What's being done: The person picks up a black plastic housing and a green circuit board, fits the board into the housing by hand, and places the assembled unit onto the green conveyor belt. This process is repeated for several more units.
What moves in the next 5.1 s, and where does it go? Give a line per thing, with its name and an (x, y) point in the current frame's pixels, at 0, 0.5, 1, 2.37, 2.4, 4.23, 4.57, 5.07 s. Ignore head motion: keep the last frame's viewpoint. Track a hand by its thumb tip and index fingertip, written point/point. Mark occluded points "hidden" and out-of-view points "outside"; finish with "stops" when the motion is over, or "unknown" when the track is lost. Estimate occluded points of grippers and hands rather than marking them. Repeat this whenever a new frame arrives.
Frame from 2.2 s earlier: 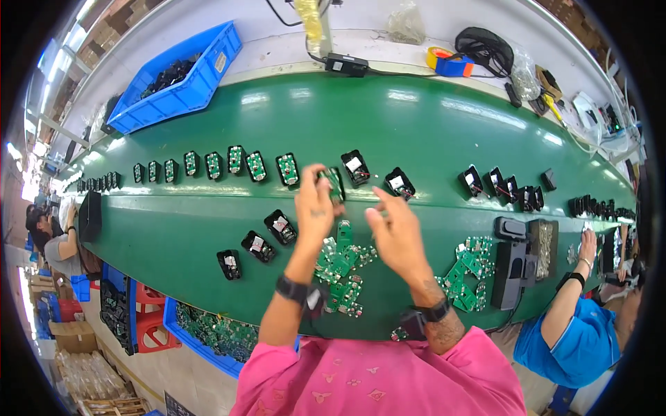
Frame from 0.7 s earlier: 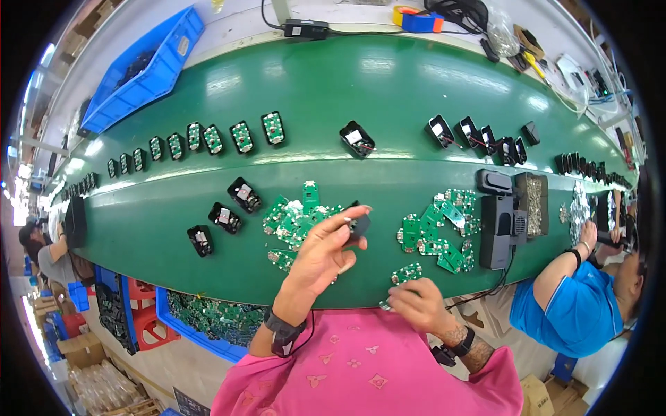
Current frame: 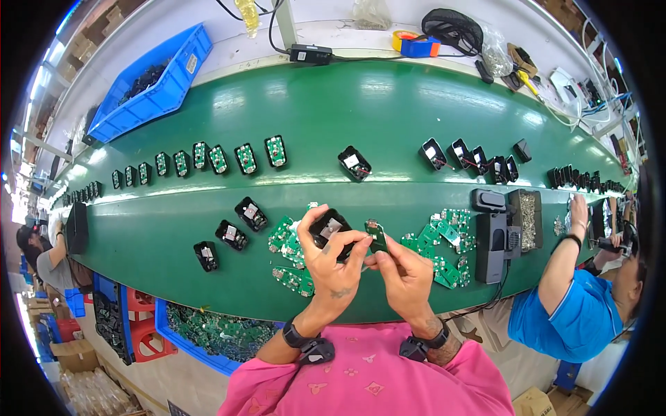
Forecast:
black plastic housing: (332, 233) (355, 229) (376, 242) (386, 227) (389, 228) (400, 224) (398, 230) (376, 210)
green circuit board: (376, 236) (374, 235) (374, 238) (387, 242) (389, 242) (398, 238) (397, 233) (376, 210)
left hand: (365, 239)/(359, 237) (372, 247)/(345, 199) (376, 249)/(373, 210) (376, 249)/(380, 204) (376, 249)/(382, 205) (379, 242)/(389, 206) (382, 228)/(383, 210) (357, 199)/(357, 186)
right hand: (381, 254)/(379, 234) (386, 246)/(384, 227) (381, 243)/(382, 225) (391, 251)/(397, 245) (392, 250)/(397, 245) (400, 235)/(404, 242) (395, 230)/(398, 221) (377, 207)/(374, 186)

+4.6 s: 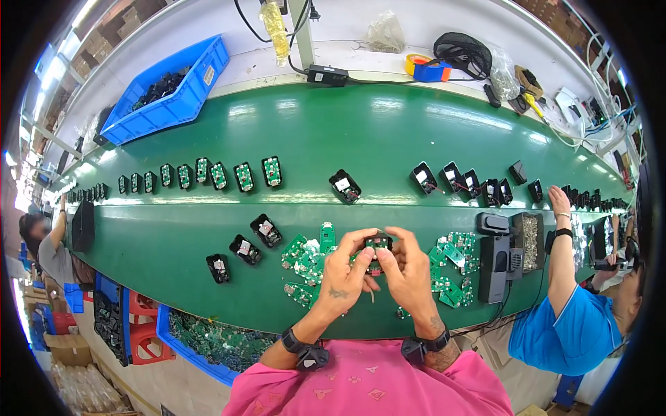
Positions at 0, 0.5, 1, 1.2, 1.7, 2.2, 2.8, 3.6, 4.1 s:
black plastic housing: (378, 253) (357, 233) (309, 171) stops
green circuit board: (377, 256) (357, 233) (309, 171) stops
black plastic housing: (346, 187) (346, 187) (346, 187) (343, 184) (386, 240) (375, 255) (390, 259) (396, 249) (397, 243)
green circuit board: hidden hidden hidden (419, 273) (418, 261) (414, 258) (392, 265) (399, 256) (397, 252)
left hand: (368, 250)/(370, 232) (346, 221)/(347, 209) (324, 186)/(300, 154) (360, 210)/(339, 170) (372, 253)/(369, 218) (383, 262)/(389, 245) (392, 275)/(387, 228) (393, 263)/(386, 231) (392, 259)/(386, 227)
right hand: (381, 252)/(385, 243) (364, 229)/(364, 209) (419, 293)/(422, 259) (420, 289)/(423, 263) (425, 259)/(414, 266) (422, 260)/(409, 251) (399, 267)/(402, 256) (396, 274)/(392, 265) (412, 262)/(412, 254)

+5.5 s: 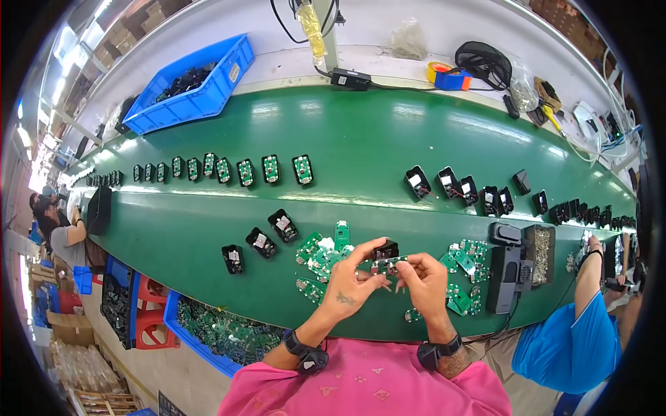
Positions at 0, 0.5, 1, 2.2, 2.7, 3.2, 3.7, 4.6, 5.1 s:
black plastic housing: (384, 255) (397, 262) (396, 262) hidden (337, 166) stops
green circuit board: (387, 266) (395, 277) (395, 267) hidden (337, 166) stops
black plastic housing: (417, 182) (417, 182) (417, 182) (417, 182) (422, 187) (395, 252) (398, 251) (411, 260) (410, 264)
green circuit board: hidden hidden hidden hidden (468, 257) (412, 260) (401, 269) stops
left hand: (384, 276)/(383, 239) (387, 280)/(399, 249) (386, 273)/(394, 243) (370, 178)/(360, 144) (416, 207)/(421, 180) (396, 271)/(399, 259) (395, 267)/(400, 259) (404, 277)/(402, 238) (407, 276)/(406, 245)
right hand: (399, 265)/(399, 264) (403, 271)/(405, 286) (400, 263)/(406, 273) (457, 281)/(452, 259) (470, 267)/(466, 262) (423, 261)/(413, 264) (413, 269)/(410, 263) (412, 259)/(415, 251) (404, 271)/(404, 267)

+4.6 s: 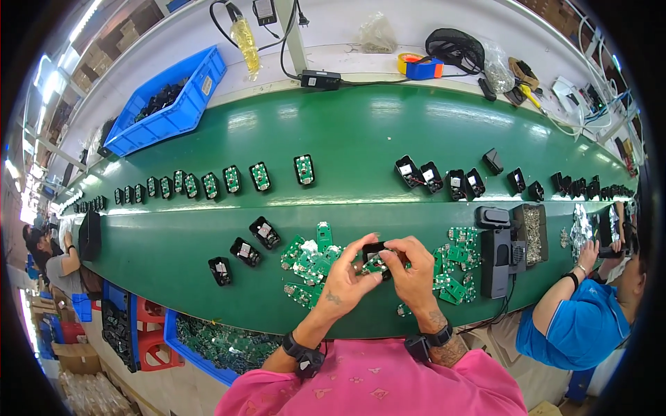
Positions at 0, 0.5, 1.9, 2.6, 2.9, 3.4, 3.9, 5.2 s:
black plastic housing: (376, 257) (377, 261) (365, 258) (356, 264) (360, 262) (372, 267) (372, 253) (376, 259)
green circuit board: (375, 265) (368, 265) (380, 265) (360, 266) (364, 265) (386, 276) (380, 261) (375, 263)
left hand: (377, 274)/(371, 234) (380, 273)/(377, 241) (367, 278)/(383, 240) (373, 272)/(373, 238) (378, 272)/(376, 236) (390, 273)/(389, 237) (370, 269)/(367, 229) (369, 258)/(367, 239)
right hand: (384, 255)/(386, 246) (376, 268)/(375, 263) (385, 277)/(388, 278) (390, 252)/(392, 259) (394, 252)/(396, 251) (410, 247)/(409, 251) (391, 262)/(397, 270) (383, 266)/(392, 268)

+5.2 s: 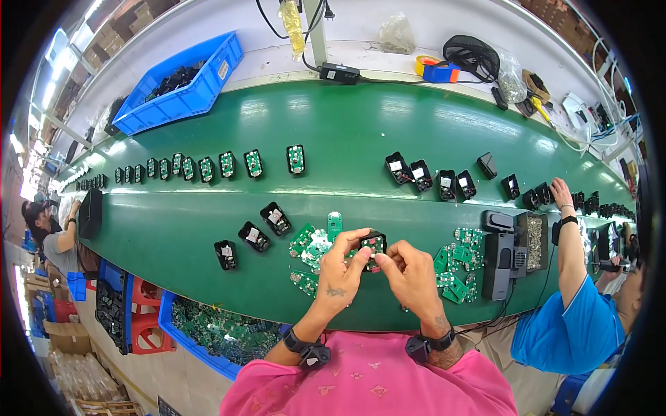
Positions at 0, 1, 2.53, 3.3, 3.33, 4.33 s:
black plastic housing: (373, 250) (335, 166) stops
green circuit board: (371, 253) (335, 166) stops
black plastic housing: (398, 168) (398, 168) (383, 236) (391, 238) (392, 239) (407, 239)
green circuit board: hidden hidden (388, 255) (396, 243) (398, 244) (409, 252)
left hand: (366, 249)/(365, 231) (335, 160)/(334, 153) (385, 265)/(396, 240) (394, 255)/(387, 222) (392, 255)/(384, 220) (391, 259)/(401, 221)
right hand: (379, 258)/(388, 261) (433, 240)/(434, 228) (396, 255)/(400, 245) (398, 257)/(396, 250) (400, 258)/(398, 251) (405, 263)/(408, 262)

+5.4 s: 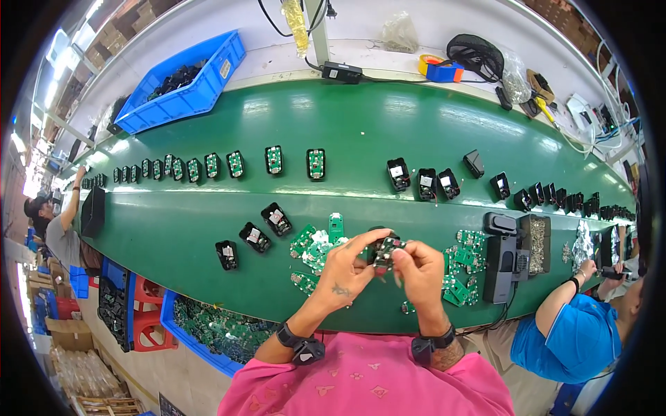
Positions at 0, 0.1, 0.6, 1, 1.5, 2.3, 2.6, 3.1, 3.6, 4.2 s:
black plastic housing: (381, 248) (382, 248) (385, 240) (384, 241) (360, 179) (352, 164) stops
green circuit board: (385, 254) (383, 262) (386, 246) (384, 243) (360, 179) (352, 164) stops
black plastic housing: (399, 174) (399, 174) (399, 174) (399, 174) (399, 174) (390, 186) (378, 224) (387, 234) (401, 253) (398, 242)
green circuit board: hidden hidden hidden hidden hidden (433, 247) (411, 244) (392, 249) (387, 252) (391, 248)
left hand: (373, 265)/(382, 230) (368, 262)/(383, 231) (374, 250)/(382, 218) (377, 238)/(381, 224) (352, 174)/(355, 163) (398, 200)/(394, 176) (379, 231)/(386, 221) (388, 256)/(399, 238) (395, 260)/(392, 231) (392, 255)/(387, 227)
right hand: (390, 253)/(391, 260) (392, 252)/(393, 264) (391, 246)/(396, 258) (386, 240)/(387, 218) (422, 227)/(425, 211) (434, 253)/(437, 248) (420, 245)/(417, 238) (403, 249)/(405, 240) (401, 254)/(401, 244) (410, 253)/(414, 252)

